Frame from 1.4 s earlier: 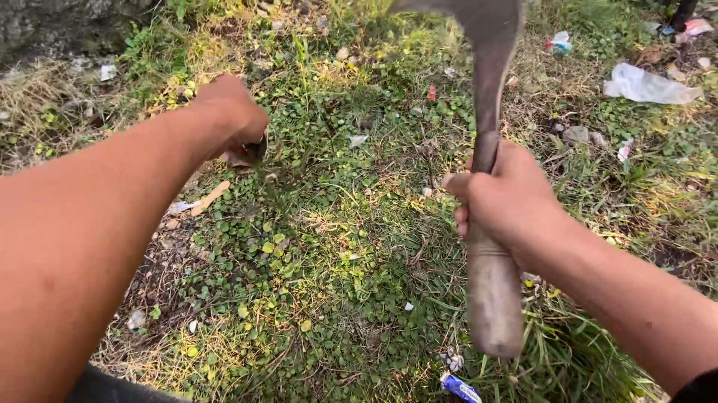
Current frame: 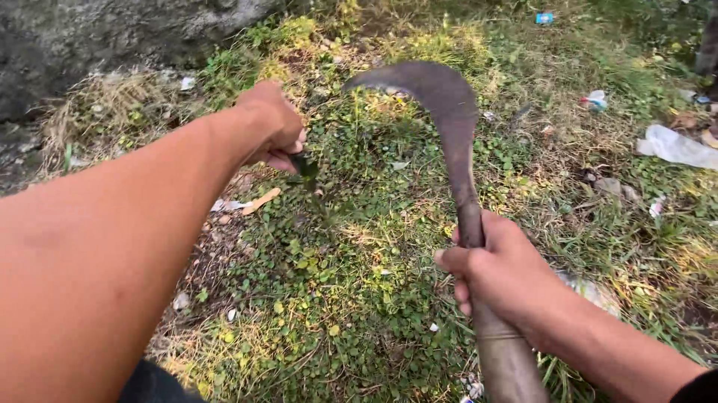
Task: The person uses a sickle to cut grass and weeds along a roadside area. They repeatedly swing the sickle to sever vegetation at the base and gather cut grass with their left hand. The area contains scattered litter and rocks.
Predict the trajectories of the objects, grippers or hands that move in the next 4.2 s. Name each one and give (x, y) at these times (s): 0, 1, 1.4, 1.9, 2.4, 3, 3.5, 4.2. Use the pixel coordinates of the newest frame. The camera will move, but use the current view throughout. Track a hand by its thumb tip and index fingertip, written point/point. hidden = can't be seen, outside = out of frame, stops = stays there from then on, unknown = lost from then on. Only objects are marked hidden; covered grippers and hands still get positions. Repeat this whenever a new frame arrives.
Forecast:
curved sickle with wooden handle: (467, 201) (461, 227) (460, 234) (488, 211) (490, 213) (453, 315) (468, 296) (483, 324)
leafy green weed sprig: (307, 177) (320, 171) (326, 178) (303, 255) (307, 197) (315, 191) (319, 177) (314, 186)
left hand: (298, 140)/(294, 143) (307, 140)/(306, 138) (315, 125)/(313, 131) (310, 249)/(296, 249) (303, 171)/(302, 187) (301, 164)/(301, 177) (308, 159)/(306, 166) (298, 172)/(300, 168)
right hand: (441, 273)/(450, 266) (434, 286)/(445, 272) (441, 286)/(449, 277) (462, 257)/(466, 248) (460, 265)/(474, 257) (482, 361)/(470, 344) (481, 363)/(487, 345) (514, 387)/(509, 372)

